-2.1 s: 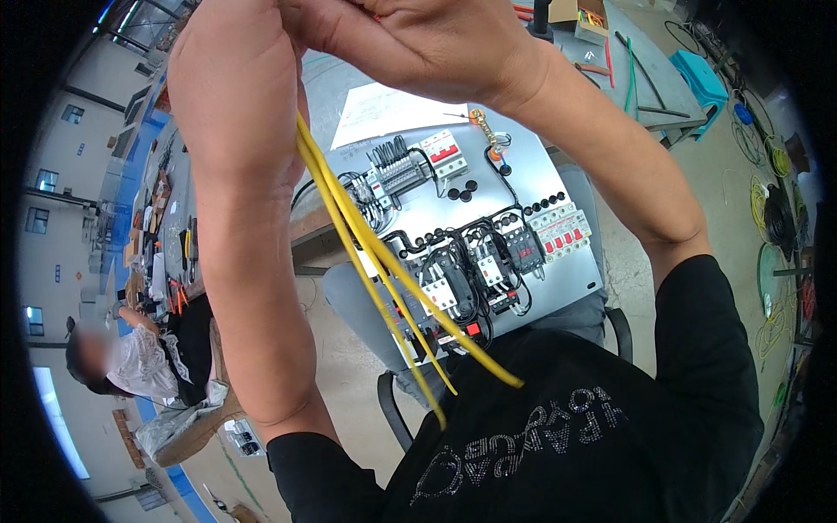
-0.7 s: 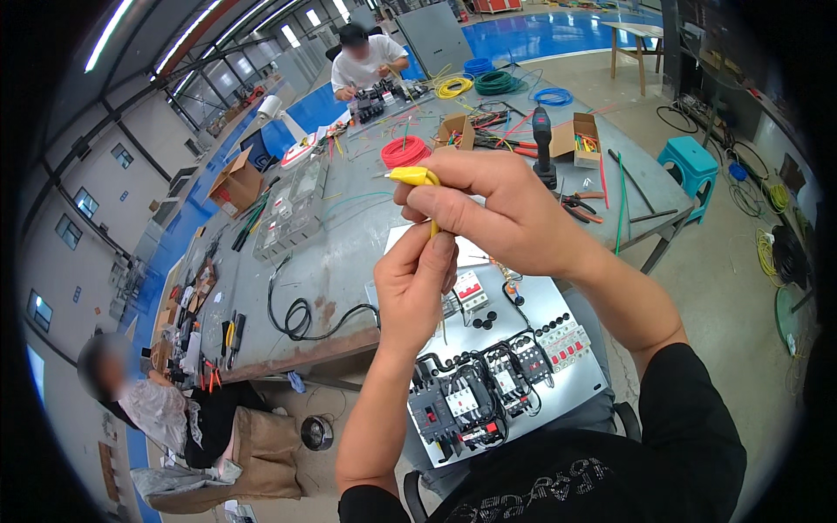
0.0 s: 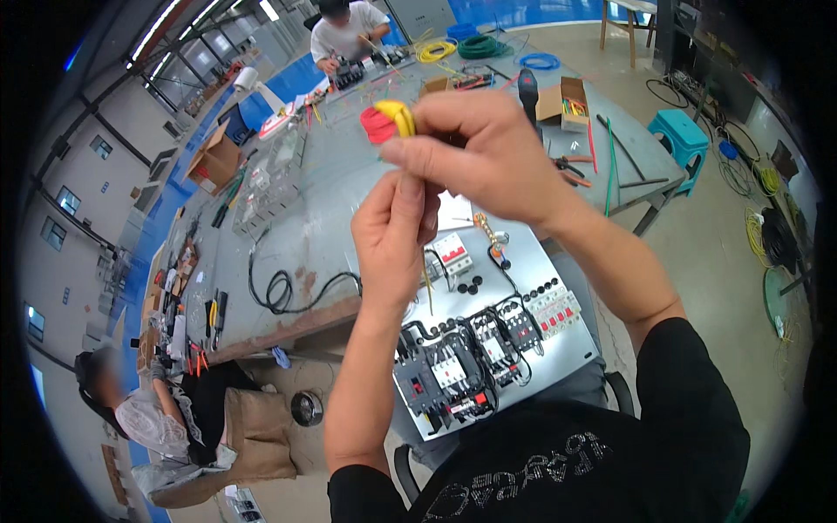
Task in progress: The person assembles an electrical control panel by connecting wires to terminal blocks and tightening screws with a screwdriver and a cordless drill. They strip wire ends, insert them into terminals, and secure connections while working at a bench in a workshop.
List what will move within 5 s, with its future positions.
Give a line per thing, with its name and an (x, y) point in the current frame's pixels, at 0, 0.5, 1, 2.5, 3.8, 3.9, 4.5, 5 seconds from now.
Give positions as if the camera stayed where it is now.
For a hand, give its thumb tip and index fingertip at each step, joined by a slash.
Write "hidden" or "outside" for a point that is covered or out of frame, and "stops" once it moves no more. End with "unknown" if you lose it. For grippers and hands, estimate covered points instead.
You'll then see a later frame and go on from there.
bundle of yellow wires: (412, 163) (437, 193) (440, 211) (430, 232) (416, 276) (413, 275) (409, 275) (439, 223)
left hand: (404, 176)/(435, 190) (455, 221)/(469, 231) (469, 259)/(475, 257) (465, 273)/(468, 273) (455, 279)/(454, 275) (455, 280)/(453, 276) (461, 287)/(457, 288) (468, 288)/(464, 285)
right hand: (400, 152)/(426, 153) (409, 123)/(439, 133) (408, 155)/(446, 158) (408, 216)/(422, 201) (323, 263)/(336, 243) (318, 263)/(331, 242) (329, 253)/(335, 233) (393, 212)/(396, 201)

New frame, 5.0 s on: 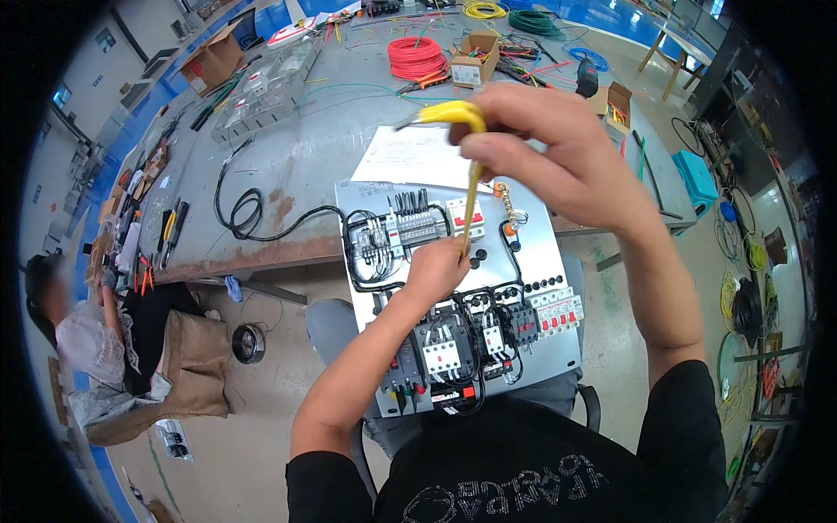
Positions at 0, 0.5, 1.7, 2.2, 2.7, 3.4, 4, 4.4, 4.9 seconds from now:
bundle of yellow wires: (473, 180) (488, 210) (463, 257) (458, 257) (458, 254) (468, 258) (459, 259) (463, 257) (473, 254)
left hand: (465, 258)/(461, 254) (466, 267)/(464, 255) (457, 255)/(459, 257) (459, 262)/(457, 262) (456, 256)/(452, 263) (470, 258)/(455, 266) (461, 260)/(449, 273) (465, 260)/(454, 272) (476, 255)/(468, 273)
right hand: (471, 150)/(471, 136) (501, 203)/(505, 188) (466, 272)/(465, 263) (462, 250)/(469, 265) (461, 256)/(466, 266) (588, 152)/(590, 152) (583, 150)/(584, 149) (588, 139)/(594, 138) (571, 85)/(583, 86)

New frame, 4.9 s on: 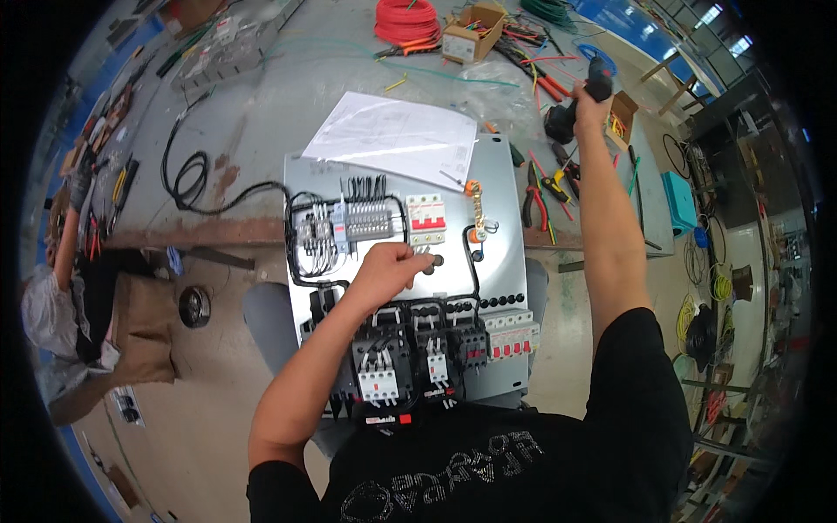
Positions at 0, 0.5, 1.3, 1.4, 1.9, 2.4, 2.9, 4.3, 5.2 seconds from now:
bundle of yellow wires: (426, 256) (427, 251) (425, 247) (423, 247) (422, 249) (420, 255) (418, 254) (410, 249) (410, 254)
blue and black cordless drill: (585, 98) (649, 156) (460, 241) (459, 242) (453, 245) (468, 243) (468, 242) (473, 237) (465, 238)
left hand: (429, 259)/(418, 277) (428, 253)/(421, 272) (434, 249)/(428, 266) (434, 249)/(428, 266) (431, 251)/(426, 267) (416, 245)/(415, 262) (414, 257)/(406, 264) (410, 260)/(394, 255) (415, 254)/(406, 256)
right hand: (569, 80)/(581, 83) (626, 126)/(610, 111) (479, 258)/(487, 218) (478, 258)/(482, 218) (472, 257)/(480, 223) (472, 258)/(477, 224) stops

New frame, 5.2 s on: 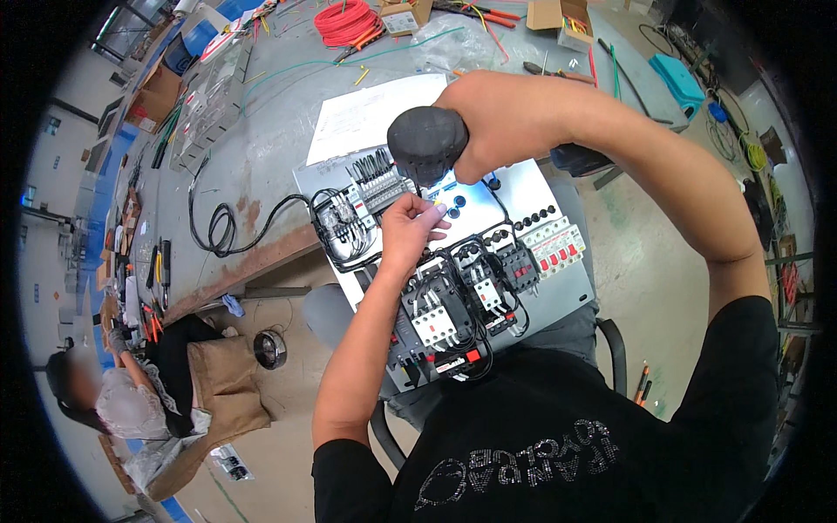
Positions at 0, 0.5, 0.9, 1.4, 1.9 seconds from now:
blue and black cordless drill: (442, 143) (555, 45) (555, 79) (545, 77) (545, 77)
right hand: (472, 172)/(466, 148) (523, 16)/(524, 28) (554, 43)/(546, 65) (505, 123)/(512, 133) (444, 197)/(447, 211)

